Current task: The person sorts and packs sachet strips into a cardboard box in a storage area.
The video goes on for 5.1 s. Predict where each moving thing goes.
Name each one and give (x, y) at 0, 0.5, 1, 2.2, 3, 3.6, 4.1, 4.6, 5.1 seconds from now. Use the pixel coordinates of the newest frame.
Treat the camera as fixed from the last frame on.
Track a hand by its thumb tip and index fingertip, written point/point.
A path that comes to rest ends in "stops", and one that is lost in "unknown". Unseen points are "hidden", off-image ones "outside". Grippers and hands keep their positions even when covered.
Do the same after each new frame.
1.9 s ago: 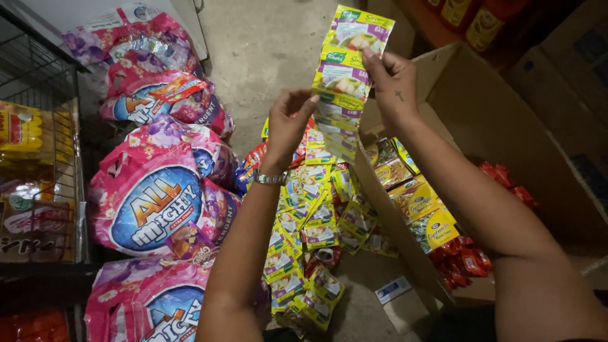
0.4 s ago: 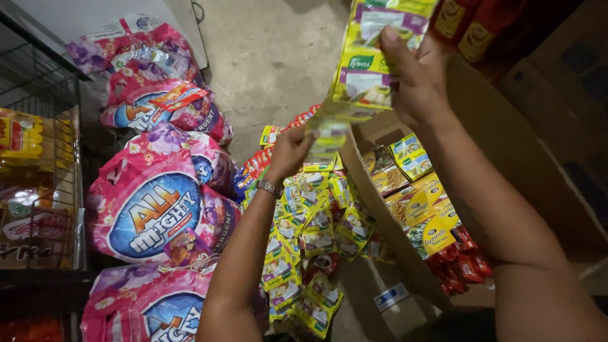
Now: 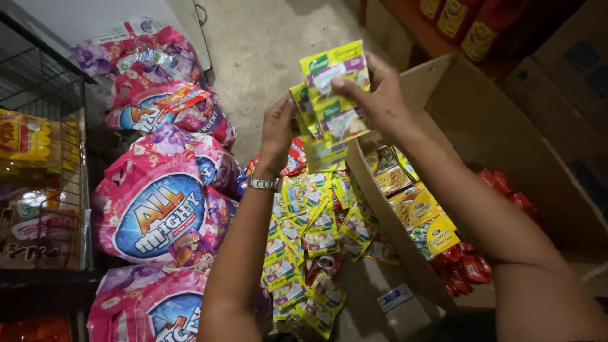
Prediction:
yellow-purple Knorr sachet strip: (334, 103) (323, 100) (370, 59) (433, 121) (416, 153) (411, 142) stops
yellow-blue Knorr sachet strip: hidden hidden hidden hidden hidden hidden (298, 206) (294, 201) (289, 141)
left hand: (292, 99)/(308, 100) (291, 89)/(308, 80) (323, 123)/(319, 118) (401, 150)/(394, 147) (407, 154)/(399, 154) (348, 128)/(347, 126) (295, 189)/(291, 177) (295, 188)/(294, 183) (278, 109)/(275, 116)
right hand: (336, 81)/(341, 65) (324, 90)/(343, 54) (383, 39)/(381, 35) (432, 107)/(424, 111) (409, 147)/(408, 151) (390, 95)/(391, 87) (302, 170)/(299, 165) (307, 172)/(304, 168) (314, 120)/(311, 117)

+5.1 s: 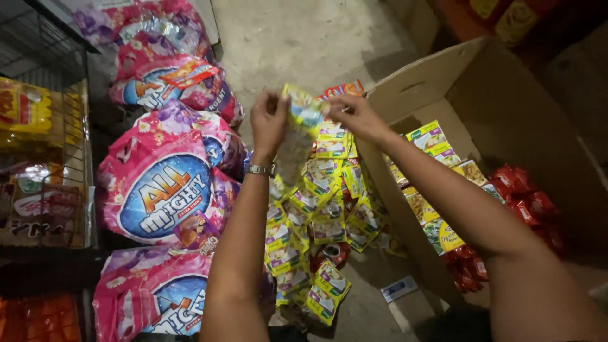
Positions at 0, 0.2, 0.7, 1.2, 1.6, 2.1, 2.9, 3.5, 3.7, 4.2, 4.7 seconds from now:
yellow-blue Knorr sachet strip: (297, 133) (306, 119) (306, 118) (303, 123) (324, 125) (323, 117) (326, 130) (323, 130) (352, 93) (418, 66) (352, 103)
left hand: (288, 98)/(284, 105) (285, 65)/(283, 73) (270, 51)/(271, 53) (266, 56)/(272, 54) (307, 69)/(313, 68) (305, 65)/(307, 65) (318, 64)/(316, 71) (312, 56)/(311, 60) (340, 93)/(337, 76) (344, 121)/(344, 114) (335, 75)/(324, 68)
right hand: (326, 113)/(323, 108) (341, 86)/(334, 78) (329, 110)/(326, 104) (329, 95)/(321, 84) (358, 67)/(346, 54) (368, 62)/(350, 50) (347, 67)/(344, 76) (339, 76)/(334, 69) (401, 26)/(394, 15) outside (380, 54)/(364, 49)

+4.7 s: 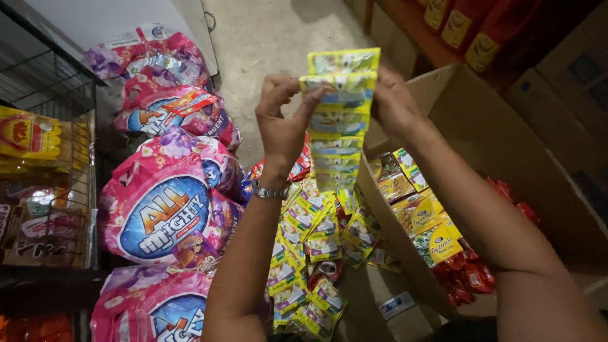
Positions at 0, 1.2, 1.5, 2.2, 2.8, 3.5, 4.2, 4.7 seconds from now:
yellow-blue Knorr sachet strip: (339, 119) (398, 92) (383, 90) (332, 123) (423, 108) (450, 151) (443, 157) (463, 142)
left hand: (322, 94)/(313, 89) (339, 142)/(340, 139) (338, 120)/(335, 118) (307, 95)/(304, 99) (379, 122)/(364, 116) (421, 166)/(418, 164) (418, 163)/(416, 160) (416, 162)/(413, 160)
right hand: (361, 76)/(348, 72) (466, 21)/(459, 10) (419, 46)/(419, 39) (356, 82)/(328, 98) (426, 92)/(417, 94) (446, 141)/(446, 143) (439, 156)/(438, 149) (425, 153)/(420, 142)

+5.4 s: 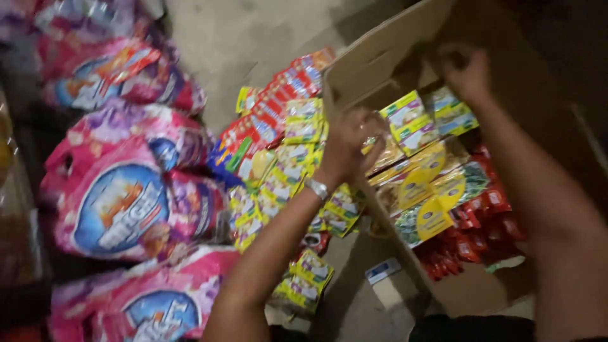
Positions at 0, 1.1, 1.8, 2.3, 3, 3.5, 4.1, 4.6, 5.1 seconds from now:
yellow-purple Knorr sachet strip: hidden (287, 185) (289, 183) (274, 174) (289, 102) (284, 158) (281, 132) (279, 136) (268, 132)
left hand: (381, 138)/(381, 130) (277, 174)/(278, 163) (289, 169)/(281, 160) (251, 134)/(255, 137) (274, 114)/(286, 115) (249, 94)/(268, 91) (255, 83)/(254, 69) (250, 79)/(251, 69) (211, 74)/(222, 65)
right hand: (437, 63)/(440, 54) (292, 166)/(293, 158) (297, 193)/(297, 180) (282, 165)/(285, 165) (297, 57)/(293, 54) (274, 101)/(272, 106) (275, 109)/(256, 64) (282, 97)/(264, 46) (283, 109)/(260, 44)

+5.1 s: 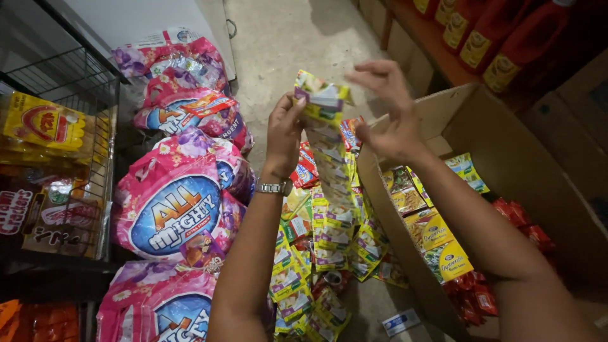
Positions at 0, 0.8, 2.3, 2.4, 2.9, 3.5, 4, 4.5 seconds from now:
yellow-purple Knorr sachet strip: (328, 147) (341, 168) (344, 142) (336, 145) (355, 131) (420, 96) (363, 126) (370, 132)
left hand: (301, 100)/(307, 96) (328, 98)/(326, 99) (332, 102)/(325, 109) (326, 97)/(318, 107) (340, 114)/(329, 103) (351, 144)/(352, 142) (343, 106)/(331, 91) (354, 120)/(331, 101)
right hand: (355, 119)/(353, 76) (349, 108)/(346, 107) (368, 96)/(353, 102) (368, 98)/(348, 105) (368, 93)/(364, 101) (495, 34)/(484, 29) (380, 91)/(367, 92) (378, 122)/(371, 111)

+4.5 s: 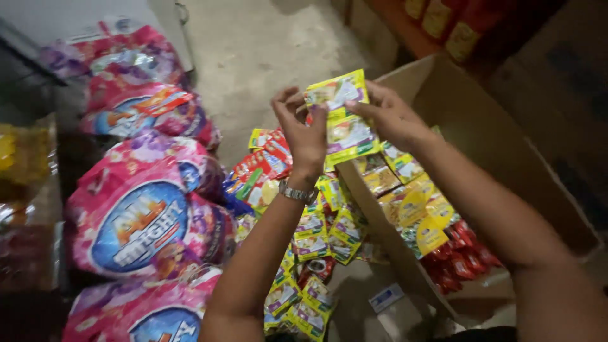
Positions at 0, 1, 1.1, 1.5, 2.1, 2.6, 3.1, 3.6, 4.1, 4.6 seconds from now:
yellow-purple Knorr sachet strip: (342, 116) (419, 149) (420, 142) (410, 151) (444, 141) stops
yellow-purple Knorr sachet strip: (312, 226) (312, 226) (312, 226) (312, 226) (312, 226) (317, 206) (325, 207) (308, 151) (307, 111) (341, 103)
left hand: (324, 104)/(298, 86) (390, 59)/(393, 53) (370, 71)/(373, 64) (347, 102)/(351, 93) (279, 169)/(282, 164) (304, 191)/(299, 197) (331, 201)/(319, 197) (295, 134)/(296, 137) (255, 101)/(281, 89) (326, 119)/(326, 111)
right hand: (349, 105)/(341, 93) (427, 140)/(433, 138) (427, 138)/(432, 129) (414, 147)/(422, 145) (333, 152)/(330, 145) (311, 171)/(310, 165) (317, 153)/(310, 148) (343, 125)/(335, 120) (332, 134)/(326, 127) (355, 84)/(349, 82)

